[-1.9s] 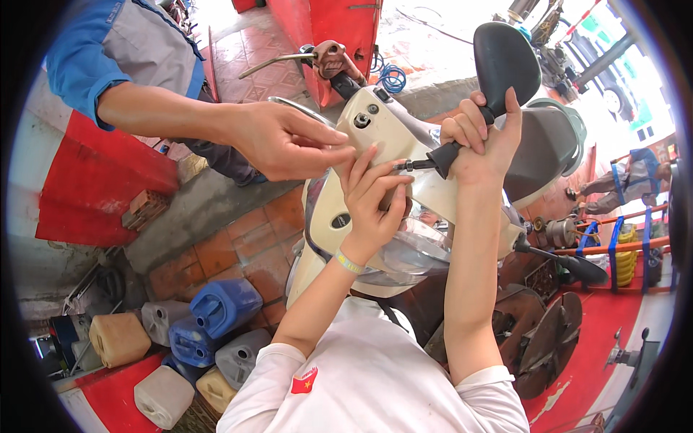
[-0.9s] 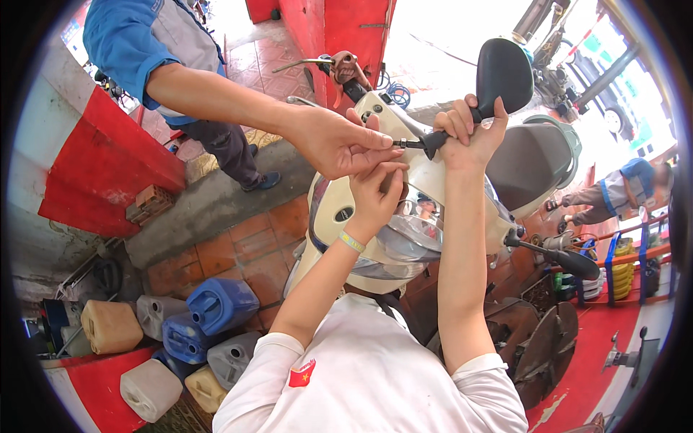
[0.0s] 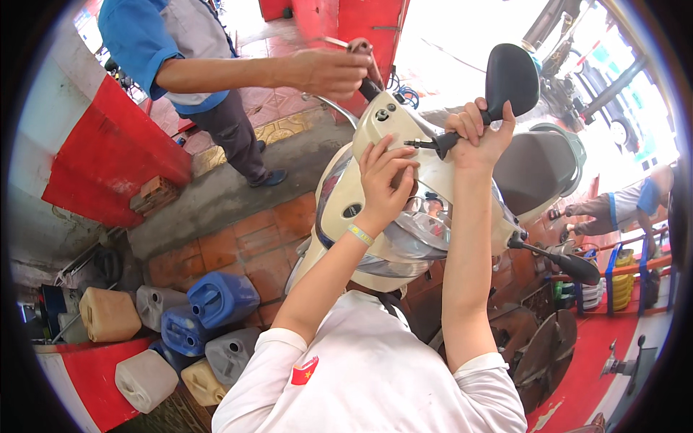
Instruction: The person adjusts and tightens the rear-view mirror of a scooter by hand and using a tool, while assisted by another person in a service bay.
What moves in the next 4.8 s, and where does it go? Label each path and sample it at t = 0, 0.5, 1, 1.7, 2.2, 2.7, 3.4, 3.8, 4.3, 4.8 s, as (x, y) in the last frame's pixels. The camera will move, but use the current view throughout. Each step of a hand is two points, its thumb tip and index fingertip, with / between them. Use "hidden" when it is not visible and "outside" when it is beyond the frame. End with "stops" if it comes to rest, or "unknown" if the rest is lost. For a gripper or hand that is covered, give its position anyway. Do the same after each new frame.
black rear-view mirror: (511, 82) (511, 88) (510, 84) (509, 80) (509, 76) (509, 70) (509, 110) (509, 100) stops
left hand: (409, 168)/(414, 167) (414, 167)/(420, 165) (401, 137)/(398, 129) (416, 142)/(410, 138) (408, 142)/(407, 139) (404, 143)/(402, 142) (408, 136)/(401, 120) (424, 153)/(426, 119) (424, 167)/(421, 128) (419, 166)/(415, 129)

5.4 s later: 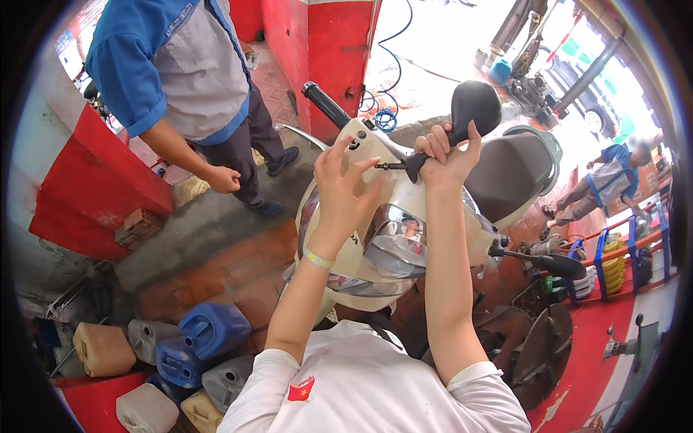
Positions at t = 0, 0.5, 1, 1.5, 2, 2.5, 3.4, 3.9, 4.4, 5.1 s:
black rear-view mirror: (475, 109) (472, 102) (470, 95) (472, 98) (473, 100) (474, 103) (474, 101) (488, 97) stops
left hand: (380, 180)/(375, 158) (375, 169)/(374, 155) (370, 174)/(367, 164) (378, 178)/(359, 157) (367, 187)/(336, 169) (368, 192)/(359, 181) (369, 197)/(365, 196) (369, 198)/(366, 196) (373, 199)/(367, 187) (369, 209)/(361, 194)

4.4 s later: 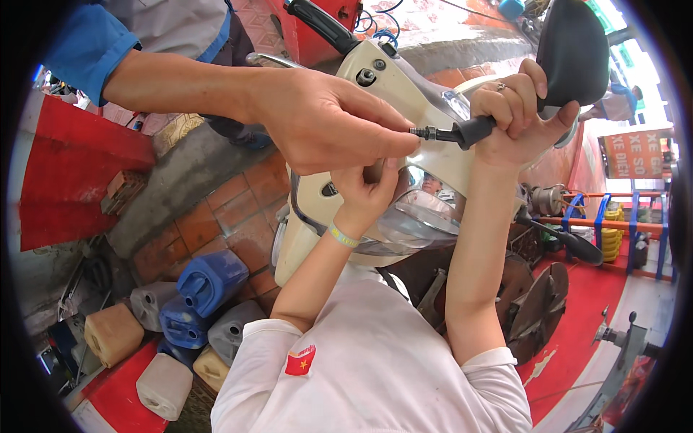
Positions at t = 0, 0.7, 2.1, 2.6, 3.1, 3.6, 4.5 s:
black rear-view mirror: (573, 56) (569, 53) (568, 48) (570, 56) (576, 51) (640, 198) (531, 322)
left hand: (392, 155)/(384, 137) (384, 165)/(374, 144) (384, 156)/(380, 148) (395, 126)/(395, 114) (385, 124)/(381, 121) (418, 130)/(410, 114) (444, 111)/(435, 90)
right hand: (581, 112)/(548, 95) (583, 120)/(550, 100) (562, 92)/(533, 86) (542, 73)/(515, 75) (532, 61)/(505, 67) (591, 157)/(567, 155) (521, 292)/(515, 297)

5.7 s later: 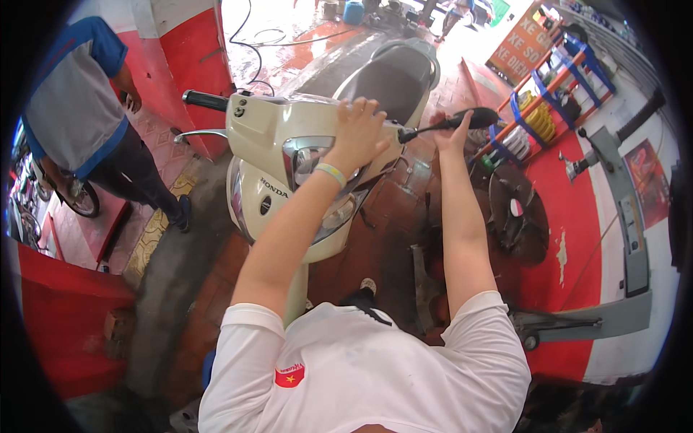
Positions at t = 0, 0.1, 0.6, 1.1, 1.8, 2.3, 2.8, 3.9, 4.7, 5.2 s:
black rear-view mirror: (475, 118) (475, 119) (477, 122) (485, 130) (491, 133) (489, 133) (496, 139) (486, 125) (480, 118) (474, 113)
left hand: (388, 136)/(383, 113) (387, 144)/(379, 115) (381, 138)/(372, 111) (377, 138)/(366, 108) (377, 135)/(364, 110) (379, 132)/(368, 109) (371, 131)/(358, 109) (367, 143)/(358, 117) (388, 161)/(378, 120) (397, 151)/(386, 121)
right hand: (473, 111)/(449, 113) (476, 117)/(452, 117) (487, 127)/(460, 117) (490, 133)/(463, 119) (499, 131)/(465, 127) (499, 128)/(465, 126) (497, 136)/(465, 128) (492, 134)/(457, 132) (478, 126)/(452, 109) (469, 121)/(445, 117)

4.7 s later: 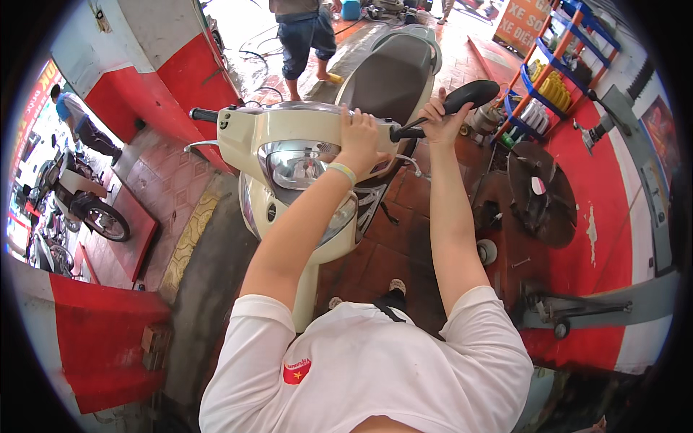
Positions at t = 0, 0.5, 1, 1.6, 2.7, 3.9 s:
black rear-view mirror: (472, 95) (466, 92) (470, 98) (406, 108) (468, 101) hidden
left hand: (386, 155)/(370, 115) (397, 142)/(381, 114) (399, 144)/(383, 117) (386, 136)/(378, 110) (372, 125)/(357, 110) (365, 113)/(353, 102)
right hand: (475, 104)/(443, 90) (466, 100)/(438, 101) (473, 107)/(444, 105) (392, 128)/(412, 108) (437, 97)/(431, 104) (411, 69)/(406, 77)

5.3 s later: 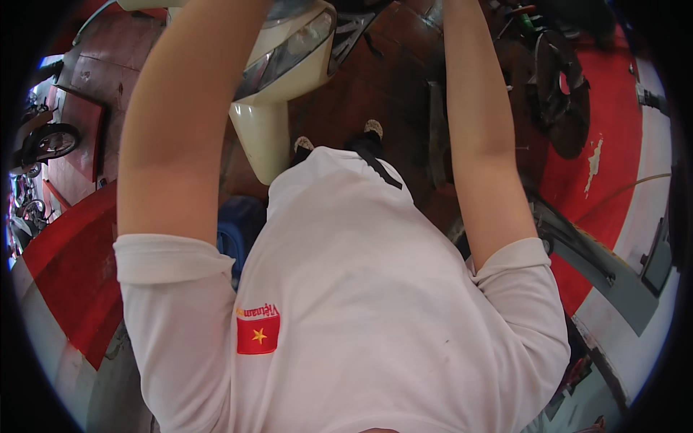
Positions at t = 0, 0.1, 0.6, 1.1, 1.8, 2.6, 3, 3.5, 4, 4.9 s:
black rear-view mirror: (579, 13) (576, 13) (561, 16) (547, 19) hidden (535, 15) outside hidden hidden hidden

